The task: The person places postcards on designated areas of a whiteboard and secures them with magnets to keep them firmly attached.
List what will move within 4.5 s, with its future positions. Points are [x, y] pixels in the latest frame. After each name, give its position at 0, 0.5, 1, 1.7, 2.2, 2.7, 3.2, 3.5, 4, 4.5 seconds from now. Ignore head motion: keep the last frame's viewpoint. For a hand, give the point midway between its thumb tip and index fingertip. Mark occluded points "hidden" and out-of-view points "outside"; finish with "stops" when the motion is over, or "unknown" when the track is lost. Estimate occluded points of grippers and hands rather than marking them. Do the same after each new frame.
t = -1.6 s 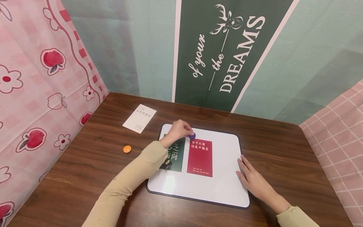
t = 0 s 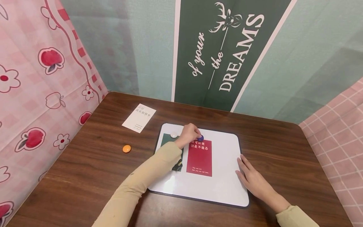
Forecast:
left hand: [205, 136] [205, 136] [205, 137] [195, 143] [185, 141] [175, 136] [168, 130] [164, 127] [159, 122] [152, 118]

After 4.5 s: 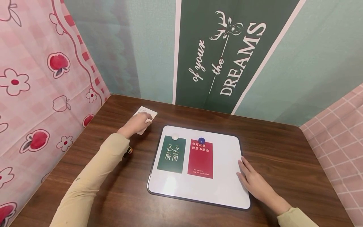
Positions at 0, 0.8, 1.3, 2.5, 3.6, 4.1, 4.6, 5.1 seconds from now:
left hand: [153, 121] [143, 116] [137, 115] [135, 123] [134, 122] [133, 122] [133, 119] [136, 117]

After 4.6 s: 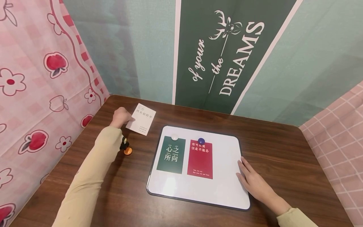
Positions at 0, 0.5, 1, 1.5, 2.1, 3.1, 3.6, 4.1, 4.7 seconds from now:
white postcard: [141, 119] [143, 118] [148, 118] [155, 118] [164, 119] [180, 125] [186, 130] [193, 135] [204, 143]
left hand: [133, 119] [136, 117] [141, 117] [149, 116] [158, 117] [175, 123] [182, 129] [189, 134] [200, 143]

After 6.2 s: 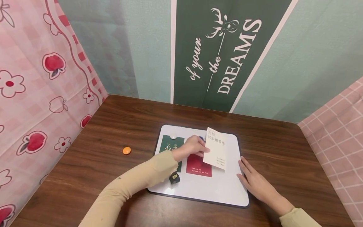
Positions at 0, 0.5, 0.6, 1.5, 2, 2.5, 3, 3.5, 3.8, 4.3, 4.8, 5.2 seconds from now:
white postcard: [216, 148] [217, 151] [218, 152] [223, 161] stops
left hand: [212, 151] [214, 153] [215, 154] [220, 163] [218, 165] [219, 164] [221, 165] [217, 167] [211, 169] [201, 164] [191, 159] [182, 156]

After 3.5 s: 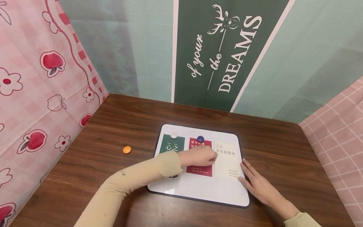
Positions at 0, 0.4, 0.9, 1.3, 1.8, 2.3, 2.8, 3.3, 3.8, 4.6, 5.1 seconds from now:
left hand: [219, 165] [213, 166] [203, 162] [193, 156] [184, 153] [174, 148] [162, 142] [153, 139] [145, 139] [137, 143] [133, 145]

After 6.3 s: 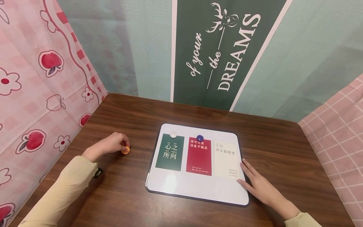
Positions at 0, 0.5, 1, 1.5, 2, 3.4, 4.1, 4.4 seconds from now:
orange round magnet: [126, 150] [129, 150] [136, 148] [143, 147] [150, 147] [171, 142] [180, 142] [183, 143]
left hand: [130, 150] [133, 150] [140, 148] [148, 148] [155, 148] [177, 144] [187, 144] [190, 144]

